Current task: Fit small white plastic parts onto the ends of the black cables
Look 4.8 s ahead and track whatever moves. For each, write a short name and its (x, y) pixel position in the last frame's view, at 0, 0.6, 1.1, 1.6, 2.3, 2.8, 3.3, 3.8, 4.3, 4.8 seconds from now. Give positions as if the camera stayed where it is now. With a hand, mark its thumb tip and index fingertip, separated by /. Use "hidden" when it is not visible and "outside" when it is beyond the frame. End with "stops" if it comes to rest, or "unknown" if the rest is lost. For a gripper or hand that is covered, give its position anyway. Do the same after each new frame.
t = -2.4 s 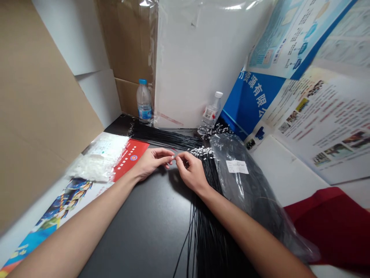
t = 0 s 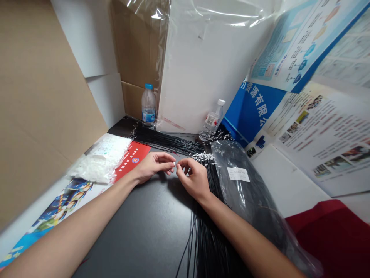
single black cable: (177, 164) (176, 165) (176, 165) (223, 199) stops

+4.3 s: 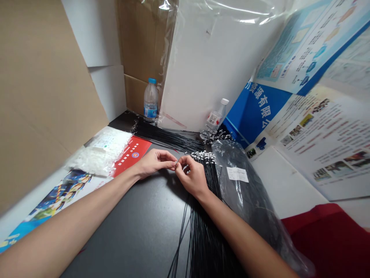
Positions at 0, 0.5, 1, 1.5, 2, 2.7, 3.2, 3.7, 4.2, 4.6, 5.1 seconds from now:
single black cable: (224, 197) (223, 197) (178, 157) (214, 153) hidden hidden hidden hidden hidden hidden hidden
bundle of black cables with white tips: (205, 229) (205, 229) (205, 229) (205, 229) (205, 229) (215, 208) (216, 203) (211, 197) (216, 200) (217, 201) (217, 203)
left hand: (178, 166)/(176, 163) (179, 165)/(175, 162) (173, 153)/(170, 150) (184, 187)/(186, 178) (189, 166)/(189, 163) (191, 162)/(190, 164) (194, 155)/(195, 157) (198, 156)/(200, 157) (203, 158)/(202, 161) (200, 159)/(201, 161) (202, 153)/(203, 156)
right hand: (177, 164)/(178, 168) (177, 164)/(177, 167) (181, 164)/(180, 155) (213, 150)/(214, 148) (214, 168)/(209, 170) (212, 164)/(211, 166) (212, 159)/(210, 162) (209, 157)/(208, 159) (212, 168)/(209, 171) (217, 162)/(214, 162) (221, 169)/(225, 176)

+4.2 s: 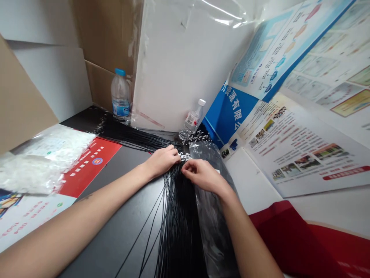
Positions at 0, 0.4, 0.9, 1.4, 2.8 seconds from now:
bundle of black cables with white tips: (182, 212) (181, 214) (182, 216) (182, 214) (181, 221)
left hand: (177, 160)/(177, 163) (175, 161)/(176, 163) (177, 156)/(178, 158) (167, 161)/(167, 159) (171, 176)/(171, 170)
right hand: (185, 172)/(182, 174) (190, 164)/(188, 164) (196, 171)/(199, 178) (191, 158)/(192, 162) (184, 156)/(187, 156)

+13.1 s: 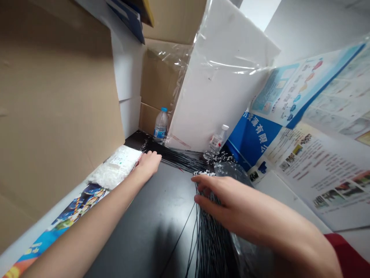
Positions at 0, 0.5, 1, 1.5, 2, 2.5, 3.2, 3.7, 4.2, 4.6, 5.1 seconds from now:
single black cable: hidden hidden (193, 157) (219, 150) (212, 151) (208, 165) (224, 159) (219, 165) (215, 170) (211, 173) (193, 177)
left hand: (153, 163)/(157, 163) (158, 159)/(158, 162) (174, 149)/(174, 151) (213, 147)/(211, 144) (193, 149)/(190, 156) (207, 167)/(205, 174) (129, 183)/(128, 184) (127, 178)/(125, 177) (131, 175)/(128, 177) (138, 176)/(135, 177) (182, 182)/(175, 182)
right hand: (195, 195)/(190, 180) (237, 192)/(226, 182) (225, 193)/(217, 186) (217, 170)/(212, 149) (233, 156)/(234, 161) (203, 170)/(205, 178) (224, 165)/(227, 178) unknown

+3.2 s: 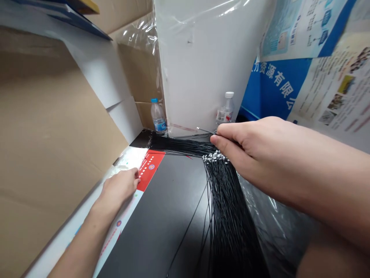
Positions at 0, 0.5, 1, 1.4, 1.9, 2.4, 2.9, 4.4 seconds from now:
single black cable: (209, 133) (204, 141) (199, 149) (195, 153) (183, 162) (181, 173) (183, 172) (175, 175)
left hand: (136, 179)/(137, 181) (134, 175)/(135, 175) (137, 173)/(137, 175) (143, 172)/(143, 173) (175, 170)/(171, 171) (177, 179)/(177, 172) (174, 172)/(175, 169) (172, 175)/(174, 174)

